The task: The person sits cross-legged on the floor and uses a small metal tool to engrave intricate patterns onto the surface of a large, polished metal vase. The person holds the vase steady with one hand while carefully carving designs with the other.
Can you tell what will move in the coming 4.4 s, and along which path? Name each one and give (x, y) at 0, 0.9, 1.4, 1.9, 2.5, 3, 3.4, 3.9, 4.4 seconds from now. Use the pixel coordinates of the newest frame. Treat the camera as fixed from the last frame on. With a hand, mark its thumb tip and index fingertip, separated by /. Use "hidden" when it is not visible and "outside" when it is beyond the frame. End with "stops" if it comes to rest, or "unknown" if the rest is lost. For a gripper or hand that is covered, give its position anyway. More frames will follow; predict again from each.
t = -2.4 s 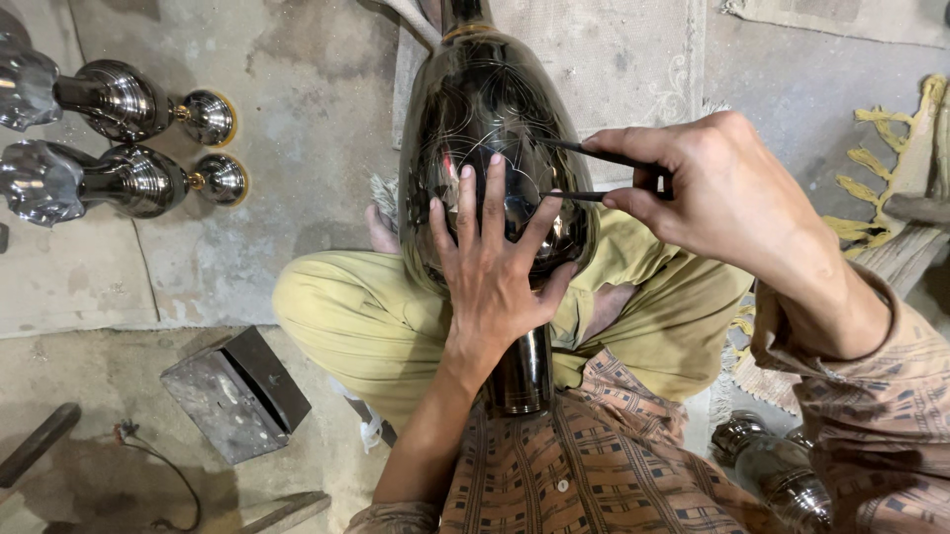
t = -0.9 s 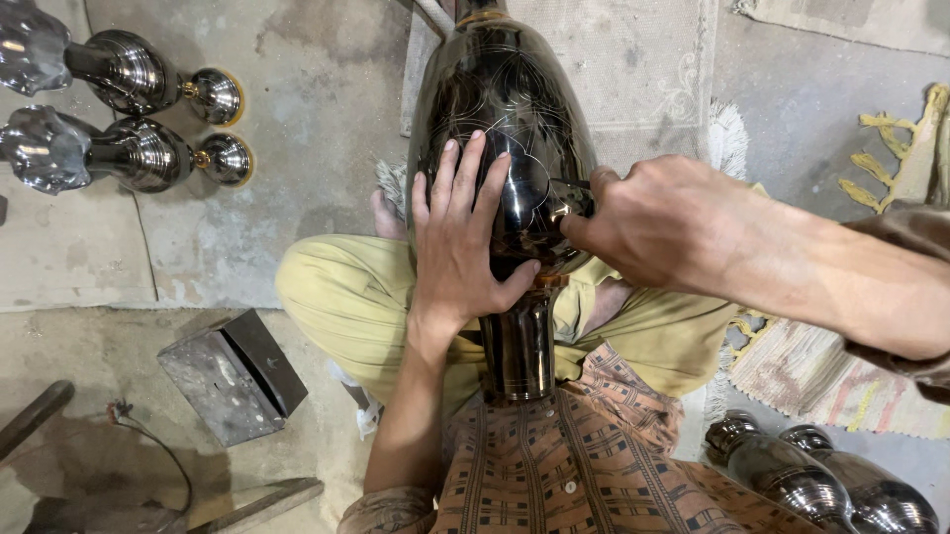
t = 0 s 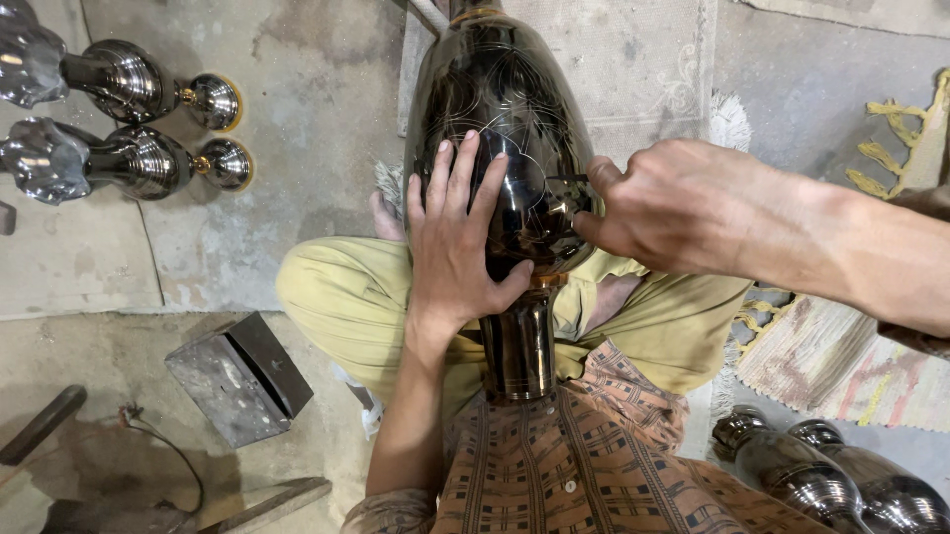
black metal divider compass tool: (585, 200) (603, 193) (608, 197) (609, 195) (604, 195) (614, 163) (637, 161) (653, 181) (636, 169)
left hand: (524, 268)/(497, 153) (536, 271)/(551, 164) (533, 271)/(551, 166) (533, 272)/(552, 166) (539, 265)/(541, 158) (439, 198)/(407, 144) (399, 205)/(419, 177) (449, 216)/(430, 178) (566, 248)/(563, 193)
right hand: (611, 217)/(592, 200) (638, 222)/(648, 230) (639, 211)/(664, 216) (639, 204)/(681, 188) (645, 218)/(658, 215) (608, 160)/(606, 158) (628, 174)/(624, 172) (636, 216)/(640, 174) (628, 197)/(620, 136)

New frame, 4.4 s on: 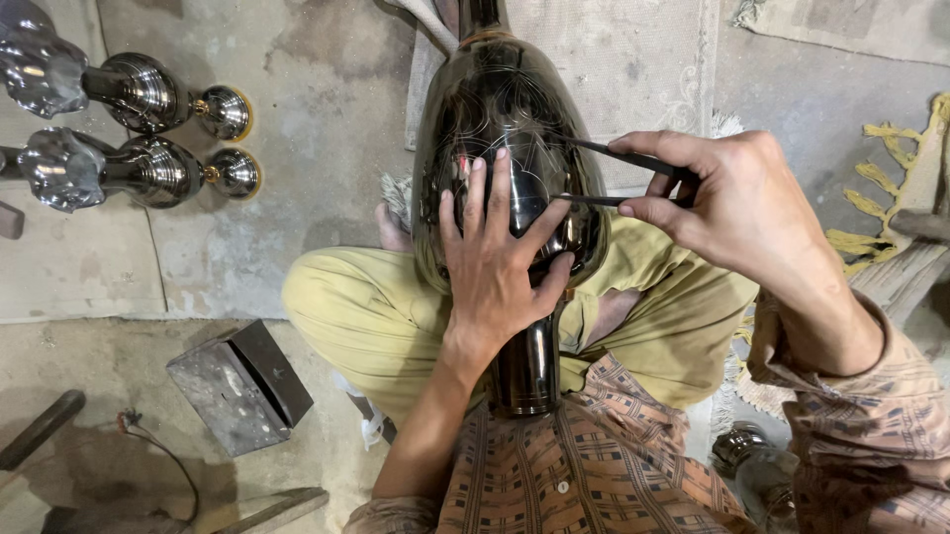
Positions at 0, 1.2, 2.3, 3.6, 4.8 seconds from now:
black metal divider compass tool: (635, 179) (628, 177) (615, 175) (575, 212) (575, 209)
left hand: (567, 256)/(564, 203) (566, 258)/(564, 203) (565, 256)/(556, 201) (495, 265)/(493, 170) (498, 265)/(492, 168)
right hand: (627, 207)/(619, 148) (624, 201)/(609, 148) (623, 193)/(600, 140) (565, 248)/(610, 250) (597, 218)/(635, 227)

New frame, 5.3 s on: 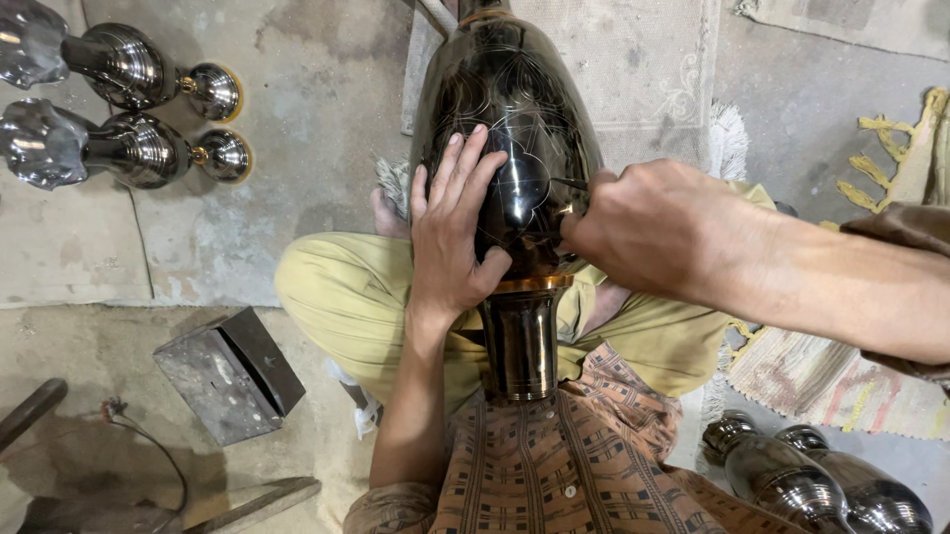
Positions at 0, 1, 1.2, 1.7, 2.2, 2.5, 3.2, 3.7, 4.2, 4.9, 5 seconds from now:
left hand: (503, 253)/(499, 152) (508, 252)/(500, 153) (513, 251)/(503, 154) (525, 263)/(532, 162) (538, 262)/(550, 171) (561, 251)/(533, 149) (561, 252)/(519, 140) (555, 251)/(517, 140) (558, 249)/(525, 145) (524, 267)/(555, 175) (524, 263)/(556, 174)
right hand: (595, 220)/(632, 229) (627, 242)/(632, 224) (623, 235)/(642, 226) (627, 220)/(652, 216) (626, 226)/(648, 212) (616, 230)/(623, 201) (658, 220)/(597, 224) (639, 216)/(603, 216) (634, 232)/(620, 223) (588, 217)/(606, 225) (592, 217)/(612, 225)

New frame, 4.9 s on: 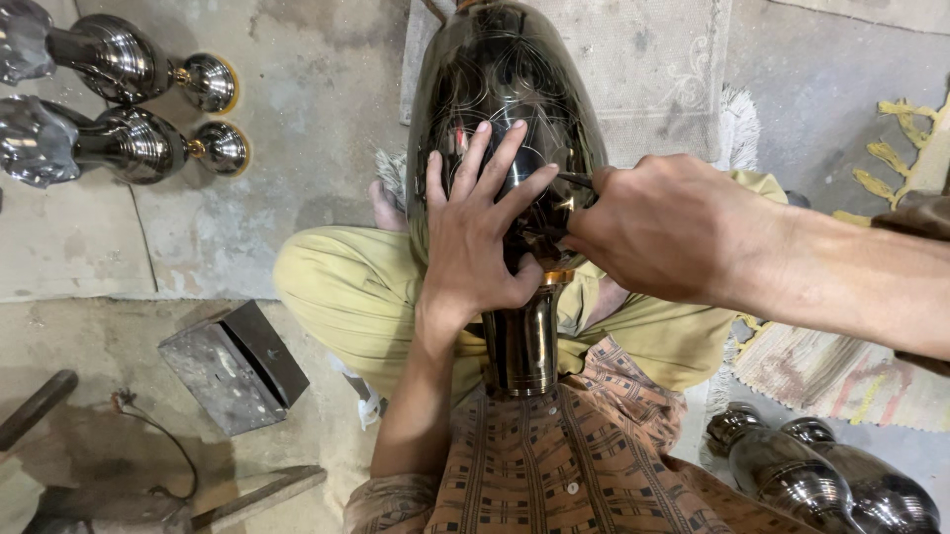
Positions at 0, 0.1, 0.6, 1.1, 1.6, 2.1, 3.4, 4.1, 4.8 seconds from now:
large dark polished metal vase: (508, 160) (507, 162) (507, 160) (507, 161) (507, 161) (512, 162) (519, 160) (529, 162) (499, 158)
black metal divider compass tool: (582, 193) (581, 194) (580, 193) (589, 193) (597, 195) (607, 201) (602, 176) (598, 205) (617, 150)
left hand: (523, 265)/(554, 171) (523, 262)/(555, 170) (522, 263)/(553, 170) (521, 266)/(550, 174) (518, 269)/(549, 174) (518, 272)/(548, 179) (523, 273)/(550, 174) (530, 266)/(541, 168) (419, 176)/(392, 125)
right hand: (588, 216)/(608, 223) (591, 215)/(613, 222) (595, 220)/(639, 233) (613, 215)/(661, 214) (640, 217)/(682, 221) (636, 217)/(679, 212) (639, 211)/(682, 190) (616, 237)/(629, 214) (608, 162)/(596, 160)

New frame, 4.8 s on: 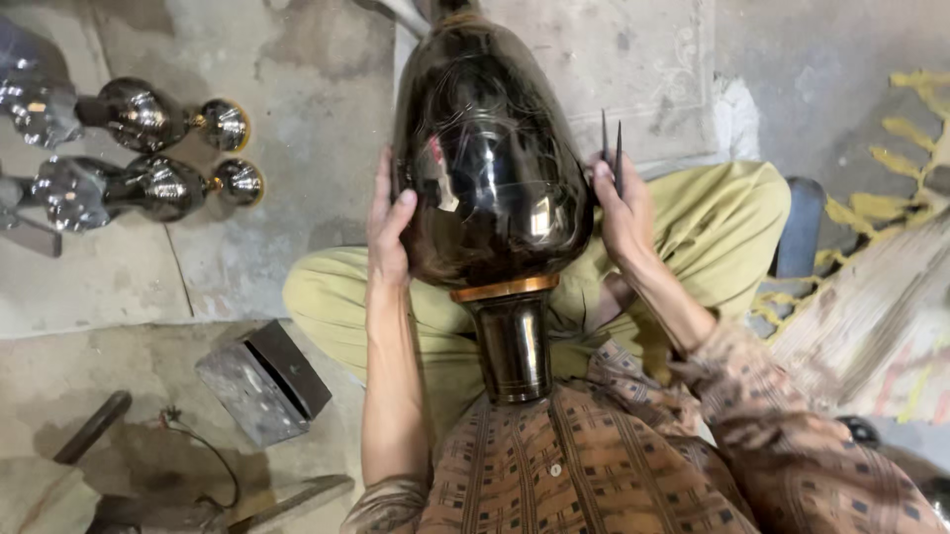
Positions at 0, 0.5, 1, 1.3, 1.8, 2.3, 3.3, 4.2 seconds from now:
black metal divider compass tool: (612, 160) (638, 181) (625, 175) (611, 177) (612, 176) (612, 176) (606, 175) (603, 178)
left hand: (411, 198)/(390, 151) (400, 206)/(403, 171) (540, 255)/(527, 224) (553, 266)/(546, 207) stops
right hand: (602, 173)/(593, 171) (625, 193)/(618, 182) (620, 206)/(628, 137) (612, 206)/(600, 143) (611, 204)/(594, 148) stops

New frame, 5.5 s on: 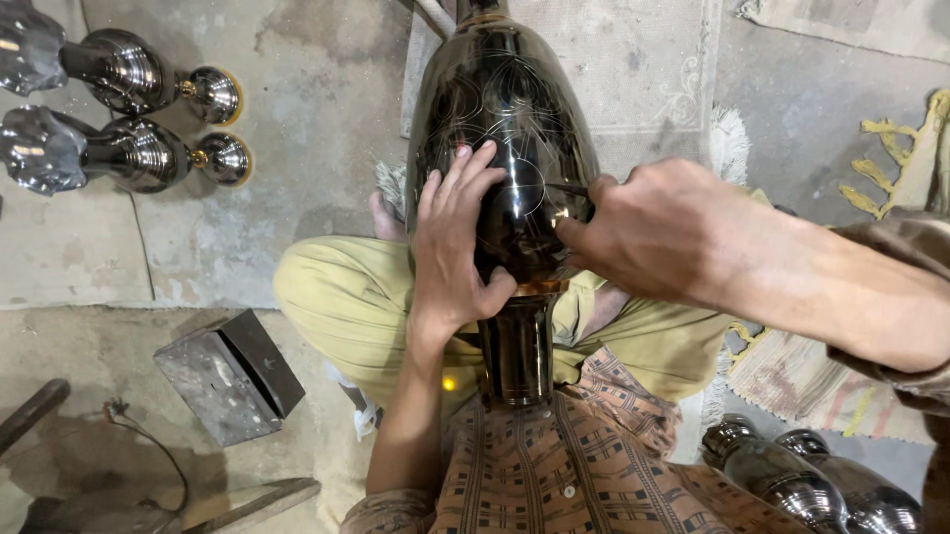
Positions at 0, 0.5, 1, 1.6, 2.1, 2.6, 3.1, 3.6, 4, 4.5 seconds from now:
black metal divider compass tool: (579, 203) (574, 202) (580, 204) (587, 203) (594, 207) (594, 202) (593, 200) (589, 191) (591, 189) (644, 139)
left hand: (505, 269)/(496, 173) (505, 269)/(508, 175) (507, 270)/(510, 174) (504, 275)/(511, 171) (519, 284)/(543, 174) (517, 286)/(542, 179) (522, 284)/(546, 178) (518, 288)/(545, 179) (517, 290)/(547, 181) (454, 160)/(413, 119)
right hand: (581, 231)/(605, 227) (590, 222)/(623, 232) (600, 251)/(598, 208) (657, 215)/(582, 221) (628, 231)/(615, 185) (622, 226)/(628, 183) (620, 220)/(652, 197) (618, 214)/(599, 153) (616, 201)/(627, 161) (626, 149)/(616, 158)

